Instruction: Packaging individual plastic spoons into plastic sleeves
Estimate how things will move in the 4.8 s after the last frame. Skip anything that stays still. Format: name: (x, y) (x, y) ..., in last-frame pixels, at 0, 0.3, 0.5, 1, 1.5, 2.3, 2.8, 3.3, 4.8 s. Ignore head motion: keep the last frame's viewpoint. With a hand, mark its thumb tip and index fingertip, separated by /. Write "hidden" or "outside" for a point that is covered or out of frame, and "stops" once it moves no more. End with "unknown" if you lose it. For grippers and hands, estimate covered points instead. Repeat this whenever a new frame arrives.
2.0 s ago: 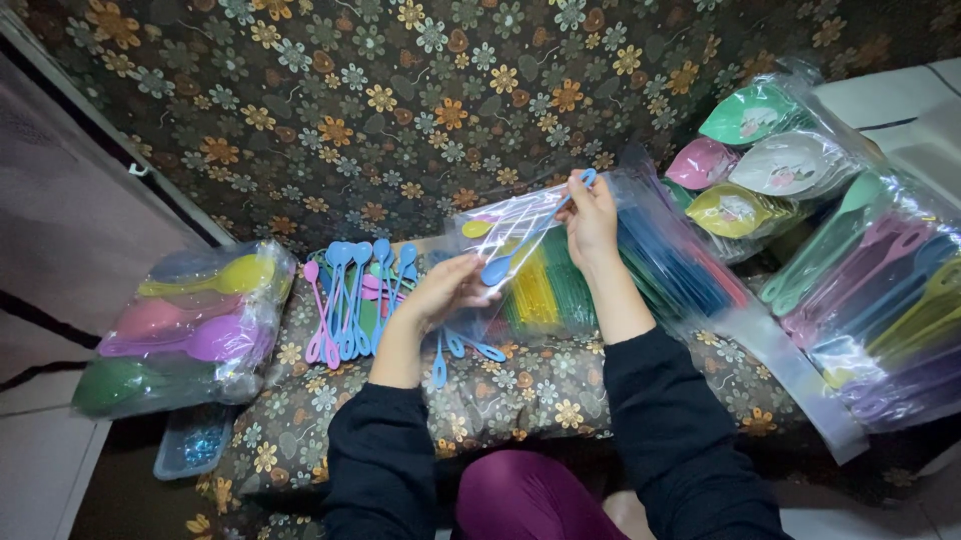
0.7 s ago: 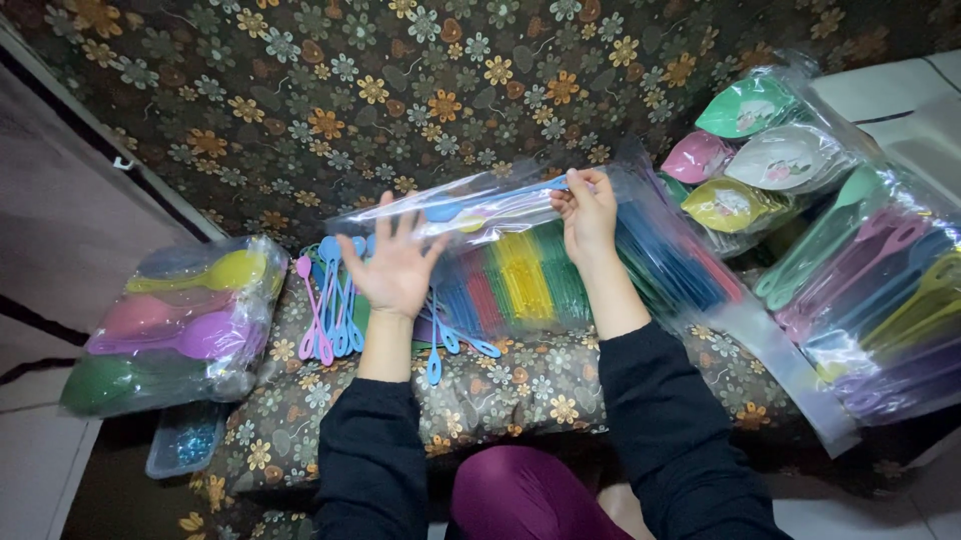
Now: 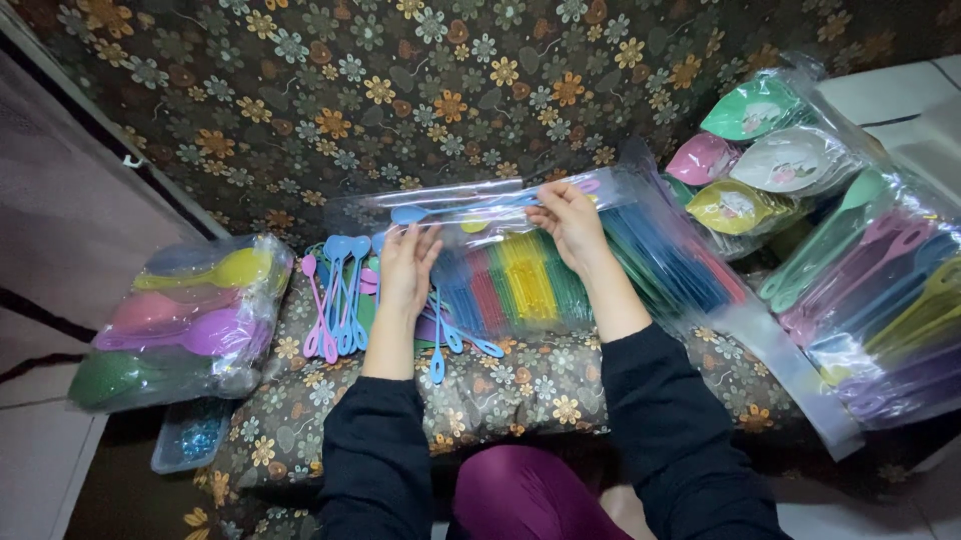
blue long-handled spoon: (473, 207) (463, 207) (460, 208) (454, 212) (451, 214) (444, 216) (448, 218) (463, 210) (532, 192)
clear plastic sleeve: (435, 207) (430, 205) (431, 208) (435, 211) (436, 212) (432, 213) (441, 215) (461, 214) (532, 194)
left hand: (412, 225)/(407, 218) (406, 222)/(404, 216) (407, 223)/(406, 218) (413, 224)/(414, 217) (414, 223)/(416, 215) (416, 223)/(415, 223) (417, 224)/(417, 219) (395, 220)/(398, 219) (451, 236)/(453, 227)
right hand: (540, 191)/(544, 189) (538, 196)/(538, 185) (533, 200)/(537, 189) (525, 205)/(531, 192) (521, 211)/(524, 192) (520, 215)/(520, 205) (518, 223)/(512, 211) (544, 200)/(538, 194) (578, 174)/(621, 157)

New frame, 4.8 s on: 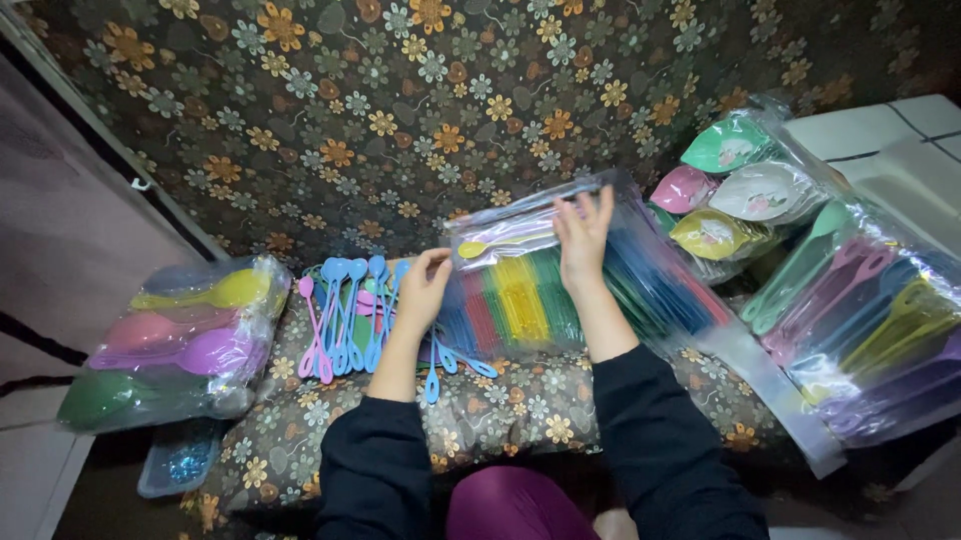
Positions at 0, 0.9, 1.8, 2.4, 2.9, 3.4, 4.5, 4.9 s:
bunch of blue and pink spoons: (354, 316) (354, 316) (354, 316) (354, 316) (364, 314) (357, 319) (379, 319) (383, 318)
left hand: (448, 262)/(450, 253) (441, 265)/(431, 256) (451, 279)/(446, 259) (446, 311)/(415, 283) (450, 321)/(426, 288) (444, 330)/(418, 308) (385, 306)/(324, 282) (411, 295)/(343, 270)
right hand: (569, 205)/(609, 189) (531, 229)/(524, 196) (494, 265)/(496, 242) (489, 255)/(496, 235) (497, 242)/(496, 231) (500, 237)/(498, 225) (424, 379)/(444, 336) (418, 373)/(430, 326)

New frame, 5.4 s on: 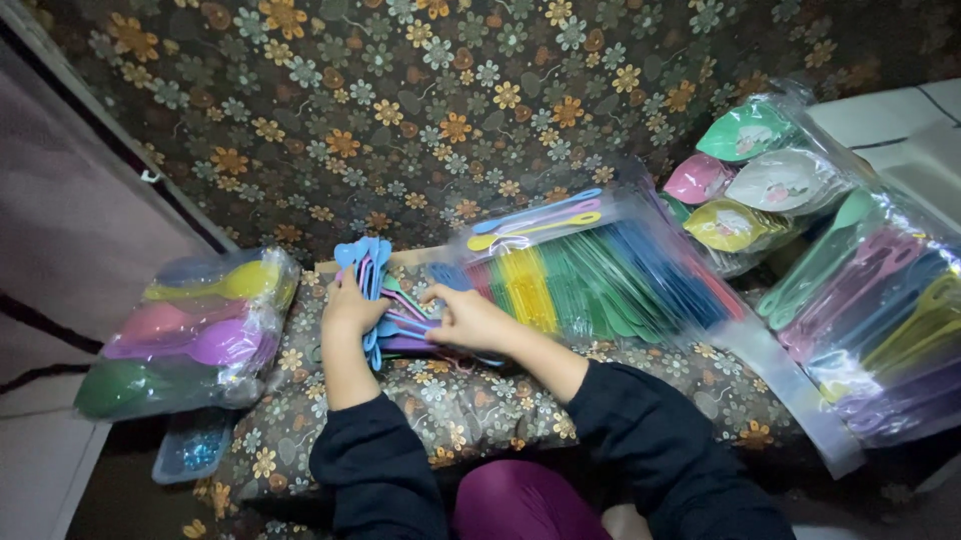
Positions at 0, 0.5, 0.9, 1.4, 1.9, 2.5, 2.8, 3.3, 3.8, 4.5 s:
bunch of blue and pink spoons: (383, 305) (385, 312) (392, 314) (387, 315) (383, 318) (378, 326) (362, 331) (347, 337) (304, 371) (304, 371)
left hand: (389, 303)/(355, 271) (382, 280)/(355, 287) (372, 269)/(351, 270) (440, 316)/(395, 277) (439, 300)/(429, 291) (433, 274)/(423, 263) (414, 263)/(392, 243) (428, 288)/(386, 266) (412, 254)/(388, 232) (408, 254)/(397, 233)
right hand: (426, 345)/(422, 308) (456, 297)/(446, 286) (436, 297)/(429, 290) (457, 274)/(452, 261) (589, 214)/(578, 209) (786, 338)/(792, 342) (740, 377)/(761, 353) (764, 345)/(757, 343) (764, 376)/(786, 364) (825, 396)/(788, 337)

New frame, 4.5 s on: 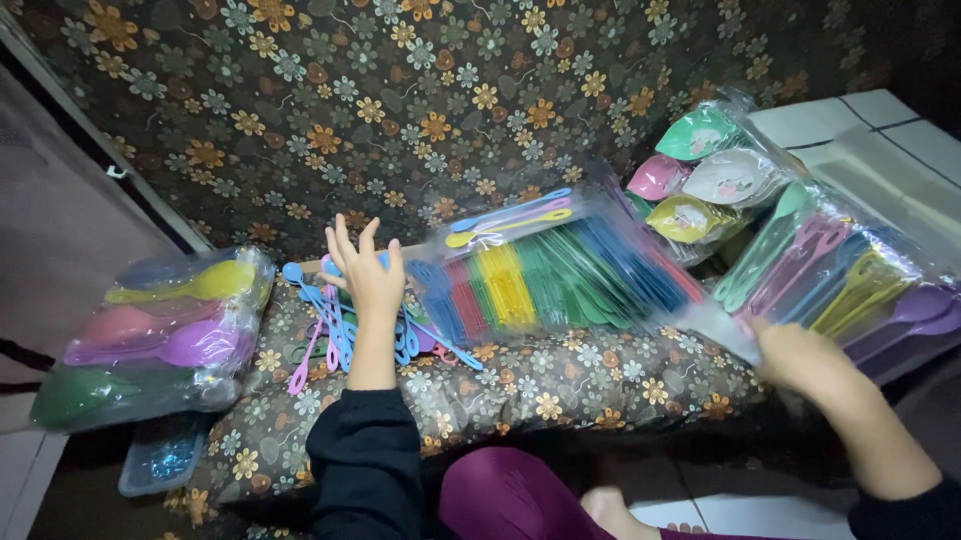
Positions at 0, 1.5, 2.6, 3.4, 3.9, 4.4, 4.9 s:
clear plastic sleeve: (724, 330) (407, 225) (370, 233) (340, 260) (330, 249) (445, 281) (470, 277)
blue long-handled spoon: (441, 339) (441, 339) (441, 339) (466, 290) (488, 247) (518, 203) (515, 226)
left hand: (393, 245)/(381, 225) (390, 236)/(360, 227) (289, 253)/(289, 256) (307, 245)/(310, 246) (314, 244)/(316, 236) (431, 254)/(432, 253) (441, 258)/(445, 259)
right hand: (775, 364)/(741, 315) (446, 241)/(450, 237) (440, 242)/(452, 238) (454, 285)/(459, 297) (491, 245)/(491, 254) (523, 203)/(515, 179) (510, 222)/(506, 216)

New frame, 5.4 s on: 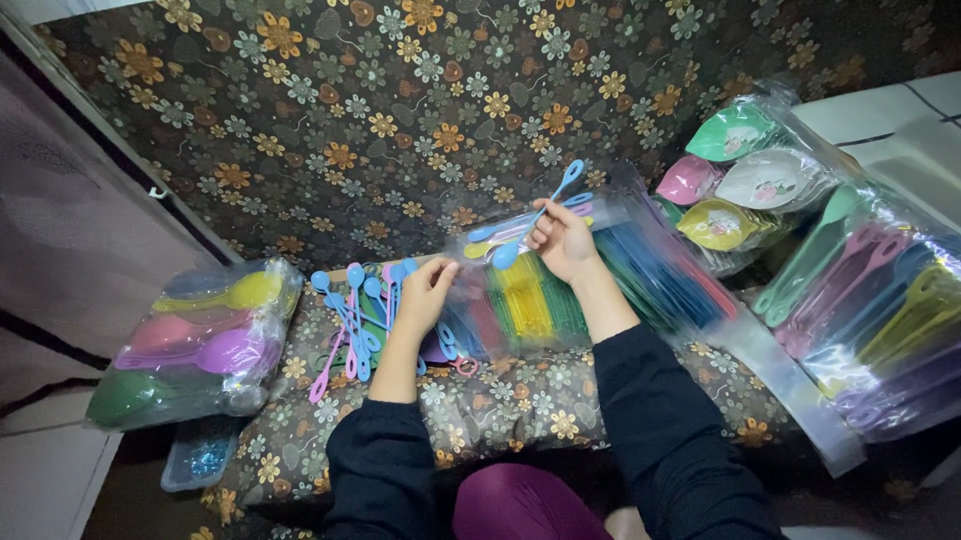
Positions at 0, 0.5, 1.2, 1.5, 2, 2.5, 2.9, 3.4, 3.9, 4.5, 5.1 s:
clear plastic sleeve: (488, 293) (502, 264) (514, 249) (514, 229) (484, 225) (491, 247) (489, 249) (484, 250) (481, 248) (491, 234) (501, 220)
blue long-handled spoon: (539, 214) (532, 208) (574, 195) (620, 191) (598, 193) (548, 217) (534, 222) (525, 224) (521, 225) (537, 217) (522, 210)
left hand: (455, 266)/(460, 271) (460, 267)/(465, 273) (489, 320)/(490, 280) (443, 275)/(437, 263) (396, 248)/(395, 246) (433, 252)/(433, 246) (453, 247)/(454, 242) (452, 251)/(452, 246) (441, 252)/(444, 246) (449, 247)/(452, 241) (449, 252)/(452, 245)
right hand: (548, 202)/(536, 203) (548, 194)/(527, 206) (544, 191)/(556, 192) (597, 176)/(608, 180) (582, 184)/(586, 187) (533, 209)/(533, 215) (518, 215)/(521, 217) (510, 220)/(512, 221) (508, 220)/(509, 223) (522, 210)/(520, 217) (526, 176)/(517, 206)

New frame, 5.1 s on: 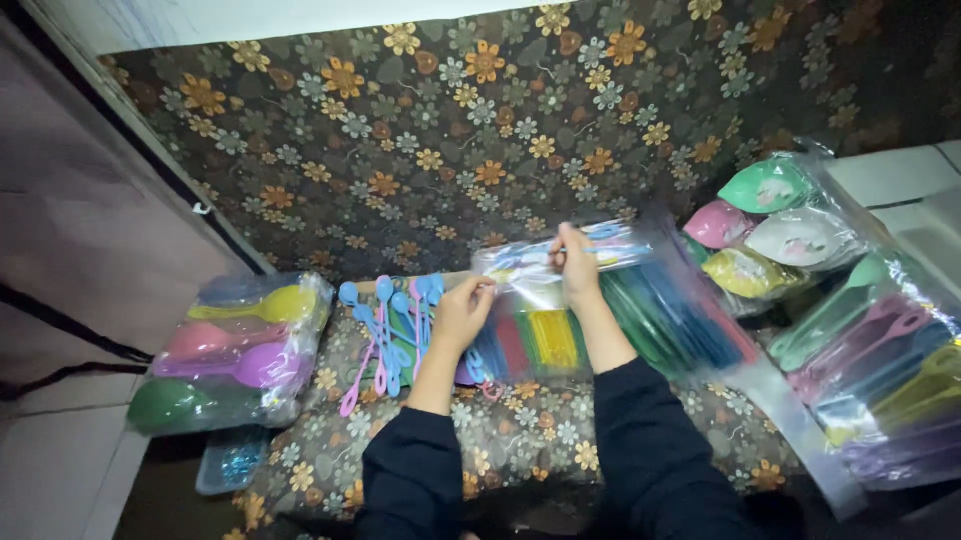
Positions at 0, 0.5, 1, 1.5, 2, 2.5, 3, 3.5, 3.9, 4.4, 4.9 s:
blue long-handled spoon: (563, 255) (562, 252) (570, 246) (572, 243) (579, 246) (593, 238) (592, 237) (587, 238) (584, 239) (570, 239) (532, 254)
left hand: (490, 290)/(493, 284) (492, 280)/(495, 279) (491, 275)/(497, 279) (505, 286)/(503, 265) (509, 282)/(511, 272) (512, 286)/(513, 276) (514, 285)/(513, 282) (514, 288)/(512, 287) (515, 287)/(513, 286) (514, 284)/(512, 282) (508, 278)/(507, 275)
right hand: (567, 219)/(556, 247) (564, 224)/(544, 254) (584, 219)/(558, 235) (585, 215)/(557, 228) (602, 216)/(573, 227) (617, 218)/(584, 230) (615, 218)/(583, 234) (611, 219)/(578, 233) (605, 219)/(571, 235) (586, 218)/(557, 239) (530, 232)/(519, 257)

